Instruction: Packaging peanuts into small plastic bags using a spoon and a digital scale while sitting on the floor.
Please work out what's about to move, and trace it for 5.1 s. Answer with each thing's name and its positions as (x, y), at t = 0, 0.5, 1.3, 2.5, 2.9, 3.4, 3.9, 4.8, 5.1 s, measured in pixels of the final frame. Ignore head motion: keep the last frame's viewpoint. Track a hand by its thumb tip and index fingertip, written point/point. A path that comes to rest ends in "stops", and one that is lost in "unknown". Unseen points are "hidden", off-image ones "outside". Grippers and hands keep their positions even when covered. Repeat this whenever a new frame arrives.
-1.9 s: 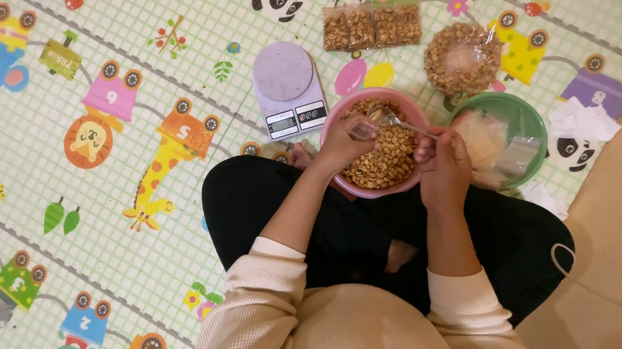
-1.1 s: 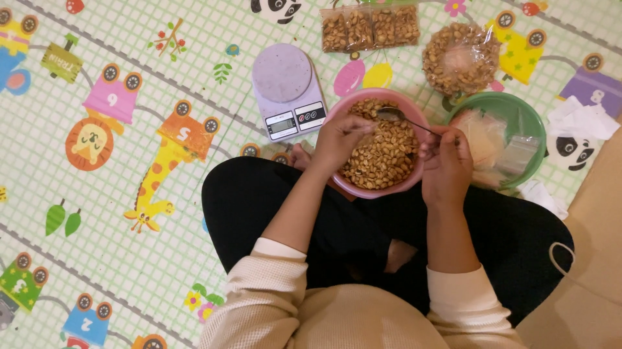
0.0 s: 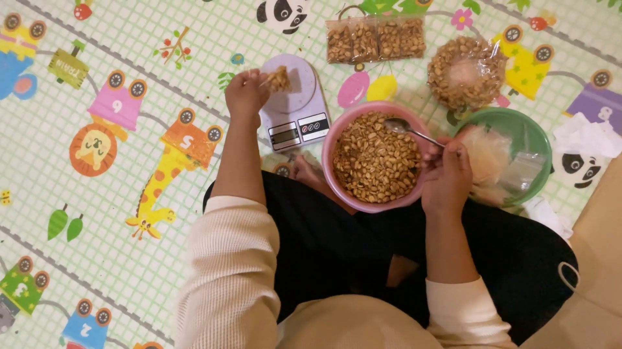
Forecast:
small clear plastic bag of peanuts: (275, 80) (279, 80) (274, 79) (274, 83) (280, 81) (300, 94) (328, 173) (362, 160) (380, 154)
metal spoon: (411, 132) (402, 125) (399, 123) (396, 127) (394, 131) (412, 149) (411, 155) (400, 141) (400, 141)
left hand: (252, 75)/(255, 73) (255, 75)/(260, 73) (226, 65)/(228, 73) (255, 84)/(241, 87) (255, 91)/(254, 89) (284, 87)/(284, 86) (326, 161)/(326, 157) (362, 153)/(363, 145) (369, 160)/(370, 149)
right hand: (456, 141)/(441, 139) (445, 134)/(431, 132) (433, 135)/(425, 132) (429, 134)/(418, 133) (427, 134)/(417, 134) (445, 149)/(435, 146) (457, 166)/(454, 167) (378, 170)/(375, 168) (383, 168)/(382, 158)

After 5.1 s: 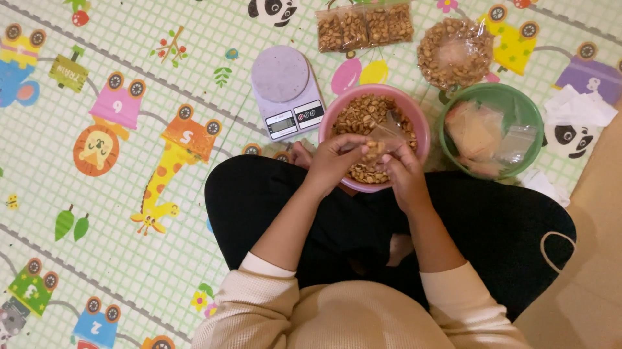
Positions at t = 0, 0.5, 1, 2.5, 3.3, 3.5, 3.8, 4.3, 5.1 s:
small clear plastic bag of peanuts: (379, 144) (374, 151) (375, 158) (375, 157) (374, 166) stops
left hand: (368, 149)/(369, 139) (378, 170)/(375, 146) (376, 154)/(377, 150) (374, 160)/(374, 154) (371, 161)/(374, 154) (371, 153)/(376, 150) (372, 152)/(377, 148) (377, 155)/(377, 149) (371, 145)/(378, 141)

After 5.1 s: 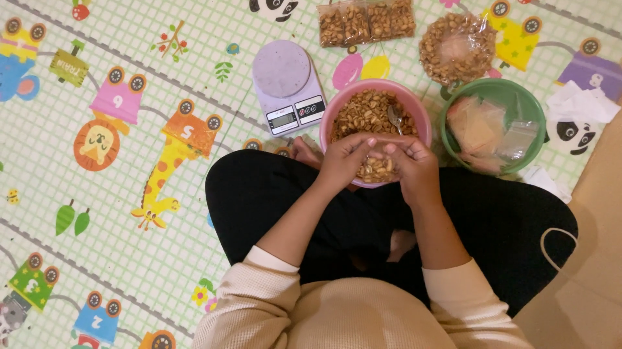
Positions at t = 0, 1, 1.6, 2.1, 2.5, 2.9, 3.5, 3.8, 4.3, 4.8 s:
left hand: (373, 142)/(380, 138) (377, 155)/(380, 148) (375, 152)/(378, 148) (373, 160)/(374, 153) (374, 157)/(376, 151) (377, 152)/(378, 149) (379, 146)/(382, 142) (380, 145)/(386, 144) (381, 153)/(385, 150) (378, 147)/(382, 145)
right hand: (390, 147)/(393, 143) (377, 153)/(382, 146) (375, 153)/(378, 142) (380, 161)/(385, 151) (381, 154)/(384, 148) (382, 151)/(384, 142) (388, 147)/(389, 140) stops

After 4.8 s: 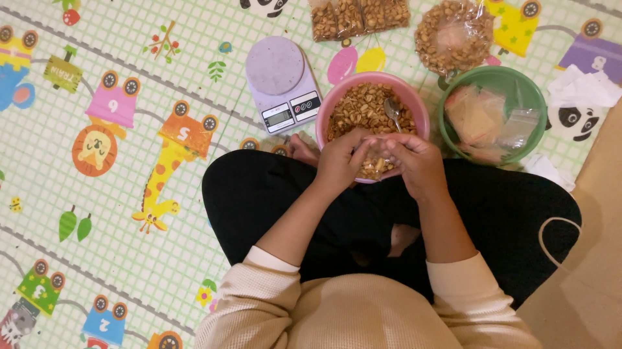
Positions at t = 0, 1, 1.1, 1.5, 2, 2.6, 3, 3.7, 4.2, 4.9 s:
small clear plastic bag of peanuts: (376, 159) (376, 160) (376, 159) (376, 156) (378, 153) (379, 151) (376, 151) (372, 154) (372, 151) (386, 129)
left hand: (374, 142)/(377, 140) (374, 144)/(379, 142) (375, 144)/(379, 143) (375, 145)/(374, 147) (371, 142)/(372, 146) (368, 142)/(369, 143) (370, 139)/(372, 140) (371, 139)/(368, 134) (364, 134)/(363, 128) (377, 150)/(373, 132)
right hand: (389, 142)/(388, 137) (382, 143)/(384, 137) (382, 145)/(382, 138) (379, 145)/(377, 140) (384, 136)/(385, 133) (389, 134)/(387, 133) (388, 138)/(386, 131) (381, 143)/(380, 140) (387, 141)/(388, 139) (401, 130)/(393, 131)

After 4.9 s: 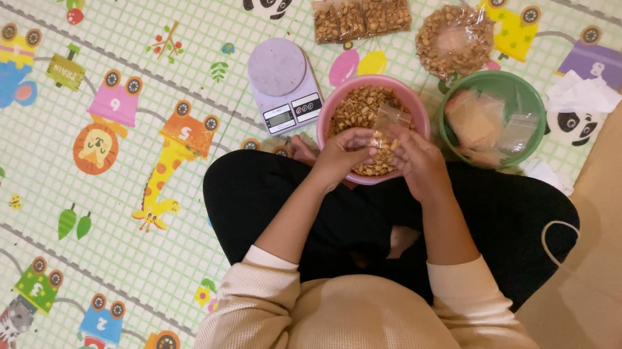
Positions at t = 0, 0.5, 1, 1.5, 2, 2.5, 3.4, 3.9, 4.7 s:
small clear plastic bag of peanuts: (388, 131) (387, 127) (387, 129) (391, 129) (392, 130) (390, 133) (380, 140) (374, 139) (370, 139)
right hand: (403, 132)/(394, 133) (380, 150)/(386, 142) (379, 149)/(382, 146) (381, 149)/(385, 148) (381, 146)/(386, 141) (380, 148)/(382, 143) (388, 132)/(386, 127) (387, 143)/(389, 138) (386, 145)/(386, 139)

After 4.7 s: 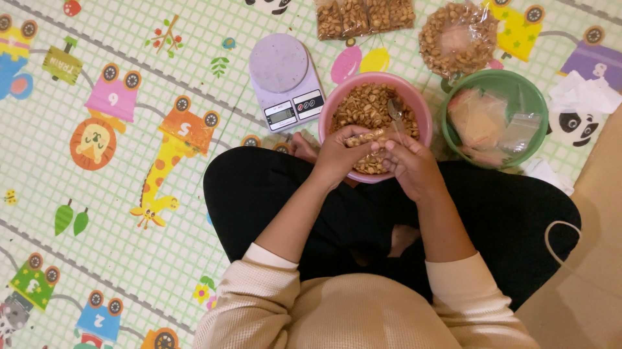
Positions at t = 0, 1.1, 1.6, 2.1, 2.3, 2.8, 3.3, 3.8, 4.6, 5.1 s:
small clear plastic bag of peanuts: (370, 139) (368, 140) (372, 142) (384, 142) (384, 143) (380, 142) (374, 139) stops
left hand: (376, 147)/(370, 132) (376, 146)/(367, 133) (382, 159)/(373, 136) (376, 149)/(372, 141) (377, 150)/(372, 144) (376, 141)/(373, 134) (364, 135)/(363, 130) (371, 142)/(365, 131) (371, 141)/(365, 130) (376, 149)/(370, 136)
right hand: (386, 144)/(386, 139) (390, 138)/(391, 137) (391, 137)/(391, 134) (396, 138)/(400, 128) (404, 135)/(403, 130) (399, 134)/(400, 130) (386, 141)/(390, 138) (394, 136)/(393, 136) (388, 143)/(389, 139) (395, 136)/(396, 135)

